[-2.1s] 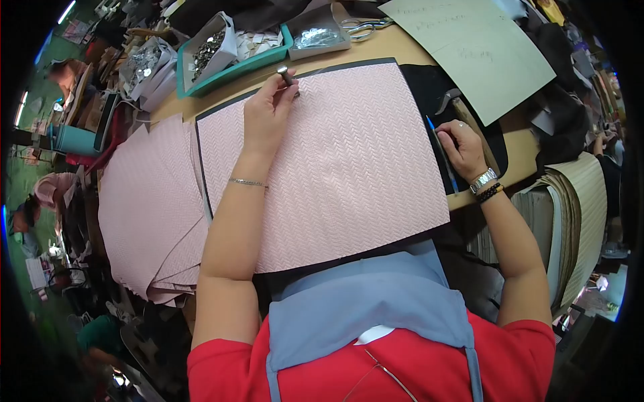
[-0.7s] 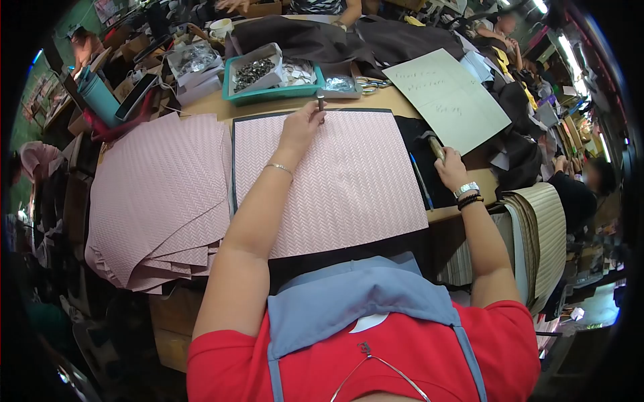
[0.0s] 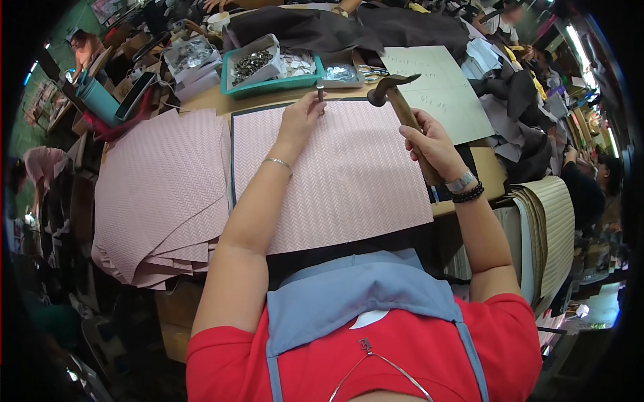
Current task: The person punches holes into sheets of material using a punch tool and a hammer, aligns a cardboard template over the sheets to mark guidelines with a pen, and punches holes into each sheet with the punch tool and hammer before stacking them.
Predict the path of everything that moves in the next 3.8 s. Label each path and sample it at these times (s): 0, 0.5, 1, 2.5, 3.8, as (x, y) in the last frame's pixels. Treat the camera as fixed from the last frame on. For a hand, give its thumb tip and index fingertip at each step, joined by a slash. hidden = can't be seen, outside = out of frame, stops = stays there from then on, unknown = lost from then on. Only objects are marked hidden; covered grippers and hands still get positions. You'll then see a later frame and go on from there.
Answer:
metal punch tool: (321, 93) (324, 95) (323, 95) (195, 170) (224, 163)
wooden-handled hammer: (406, 116) (388, 70) (395, 95) (474, 182) (474, 182)
pink woven-texture sheet: (332, 176) (332, 176) (332, 176) (453, 99) (451, 112)
pink woven-texture sheet: (161, 186) (161, 186) (161, 186) (155, 188) (305, 178)
left hand: (322, 105)/(323, 97) (324, 106)/(323, 97) (323, 105)/(322, 100) (209, 176)/(188, 170) (242, 169)/(224, 165)
right hand: (401, 128)/(400, 117) (385, 84)/(381, 79) (396, 111)/(397, 96) (509, 84)/(518, 76) (396, 169)/(399, 157)

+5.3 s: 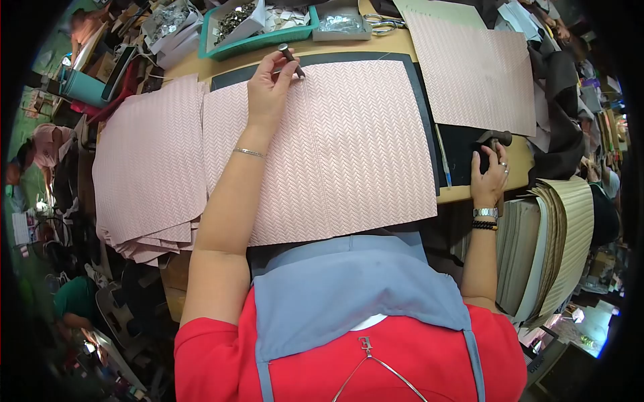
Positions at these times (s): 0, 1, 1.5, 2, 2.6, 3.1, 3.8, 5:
metal punch tool: (292, 60) (302, 59) (303, 58) (247, 66) (185, 138) (190, 141) (192, 152) (271, 116)
wooden-handled hammer: (494, 153) (506, 153) (353, 28) (491, 156) (499, 169) stops
pink woven-texture sheet: (322, 151) (322, 151) (322, 151) (312, 149) (313, 146) (477, 70) (471, 75) (471, 75)
pink woven-texture sheet: (149, 161) (149, 161) (149, 161) (149, 161) (149, 161) (149, 161) (142, 167) (314, 155)
left hand: (293, 64)/(291, 52) (302, 69)/(298, 58) (307, 66)/(303, 57) (237, 55)/(238, 55) (203, 145)/(185, 144) (200, 146)/(185, 144) (200, 160)/(187, 147) (268, 110)/(275, 96)
right hand: (477, 154)/(486, 148) (493, 160)/(497, 150) (364, 49)/(369, 39) (483, 163)/(498, 151) (381, 132)/(391, 117) (535, 57)/(546, 49) (376, 147)/(375, 133) (415, 150)/(422, 128)

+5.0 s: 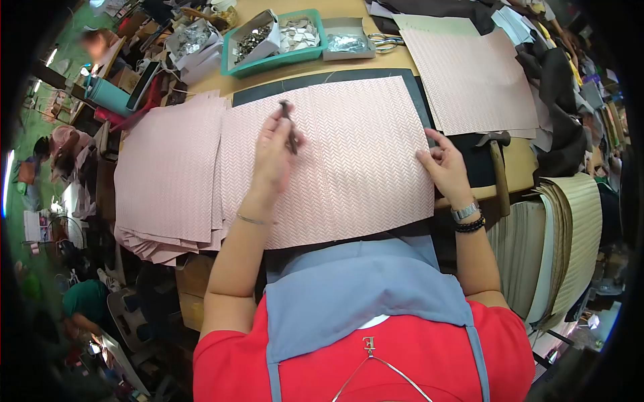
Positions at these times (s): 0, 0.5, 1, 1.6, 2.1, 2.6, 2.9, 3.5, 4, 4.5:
metal punch tool: (289, 127) (282, 83) (280, 87) (222, 166) (214, 161) (213, 162) (224, 140) (222, 141) (222, 153) (228, 179)
wooden-handled hammer: (499, 169) (494, 150) (493, 148) (499, 166) stops
pink woven-texture sheet: (327, 163) (326, 162) (326, 162) (322, 162) (315, 162) (316, 165) (337, 151) (335, 153) (332, 150) (327, 148)
left hand: (286, 121)/(291, 109) (276, 80)/(271, 74) (273, 83)/(267, 78) (232, 164)/(224, 165) (225, 155)/(224, 146) (225, 160)/(219, 146) (236, 135)/(230, 125) (236, 137)/(231, 128) (232, 154)/(233, 143) (239, 182)/(233, 165)
right hand: (419, 155)/(424, 136) (480, 156)/(488, 148) (481, 155)/(486, 149) (411, 156)/(417, 134) (405, 143)/(411, 137) (408, 136)/(410, 132) (418, 111)/(425, 107) (430, 359)/(374, 352) (503, 114)/(490, 94) (510, 108)/(516, 120)

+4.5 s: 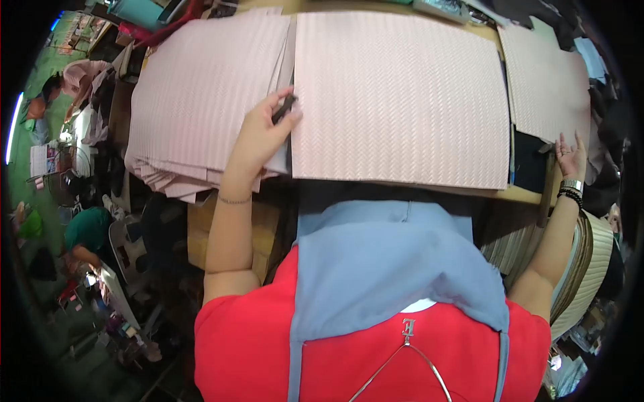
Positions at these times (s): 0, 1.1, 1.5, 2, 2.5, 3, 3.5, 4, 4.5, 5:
metal punch tool: (284, 108) (292, 106) (364, 166) (352, 175) (353, 166) (354, 164) (355, 164) (357, 164) (353, 161) (358, 165)
pink woven-texture sheet: (578, 156) (578, 156) (578, 156) (567, 152) (562, 149) (560, 150) (556, 148) (601, 131) (548, 99) (548, 99)
pink woven-texture sheet: (548, 90) (542, 86) (547, 85) (547, 85) (547, 85) (535, 81) (528, 79) (543, 67) (512, 54) (512, 54)
pale green cardboard template: (524, 20) (524, 20) (524, 20) (524, 20) (524, 20) (543, 29) (541, 30) (557, 11) hidden hidden
left hand: (299, 114)/(292, 92) (312, 113)/(295, 81) (366, 177)/(373, 158) (356, 181)/(359, 168) (370, 186)/(363, 161) (371, 181)/(362, 159) (372, 180)/(360, 160) (371, 180)/(359, 160) (371, 172)/(360, 155) (370, 182)/(362, 159)
right hand: (573, 130)/(571, 142) (565, 117)/(566, 126) (531, 132)/(536, 124) (585, 145)/(583, 149) (580, 150)/(576, 153) (574, 136)/(570, 136) (572, 127)/(571, 132) (602, 118)/(600, 115) unknown

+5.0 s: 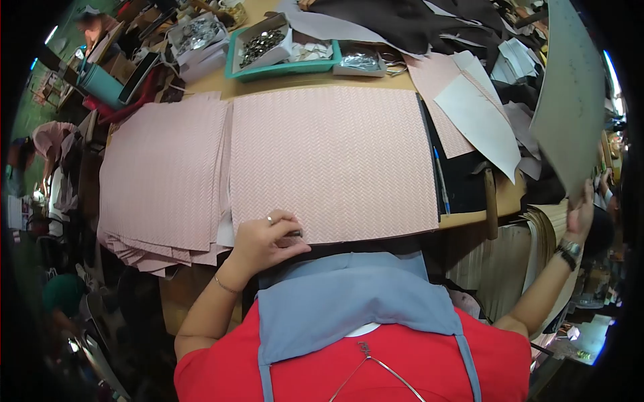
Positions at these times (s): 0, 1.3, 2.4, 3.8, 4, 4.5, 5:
metal punch tool: (293, 234) (300, 185) (235, 158) (234, 158) (234, 157) (247, 132) (324, 78)
pale green cardboard template: (569, 100) (419, 127) (330, 162) (325, 163) (325, 164) (334, 165) (339, 163)
left hand: (305, 246)/(295, 228) (298, 186)/(310, 176) (253, 164)/(238, 142) (250, 168)/(236, 145) (251, 165)/(236, 144) (254, 142)/(249, 132) (322, 73)/(321, 63)
right hand: (589, 185)/(583, 173) (506, 187)/(498, 170) (407, 127)/(418, 107) (391, 122)/(400, 95) (390, 122)/(401, 95) (391, 123)/(405, 99) (391, 124)/(406, 99)

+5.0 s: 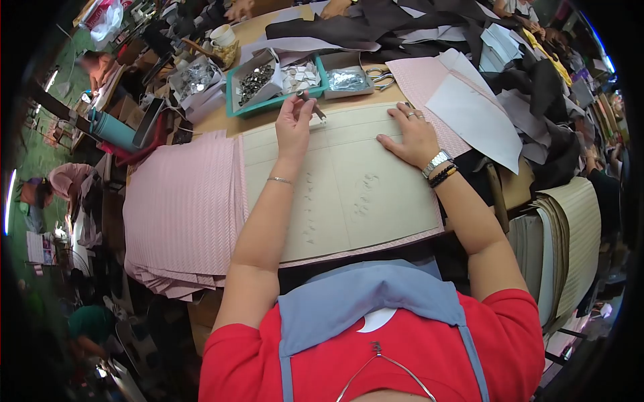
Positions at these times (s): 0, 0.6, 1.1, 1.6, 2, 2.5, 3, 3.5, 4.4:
wooden-handled hammer: (497, 193) (497, 193) (497, 193) (493, 173) (488, 155) (344, 84) (382, 88) (498, 154) (498, 173)
left hand: (310, 103)/(308, 93) (316, 108)/(313, 98) (319, 110)/(316, 100) (321, 110)/(320, 102) (320, 110)/(319, 104) (321, 110)/(320, 103) (320, 110)/(317, 107) (329, 116)/(325, 109) (364, 150)/(363, 128)
right hand: (383, 138)/(395, 112) (383, 138)/(395, 112) (383, 138)/(396, 111) (470, 151)/(481, 146) (479, 162)/(483, 157) (350, 102)/(351, 84) (380, 105)/(385, 88) (467, 144)/(473, 133) (441, 174)/(447, 166)

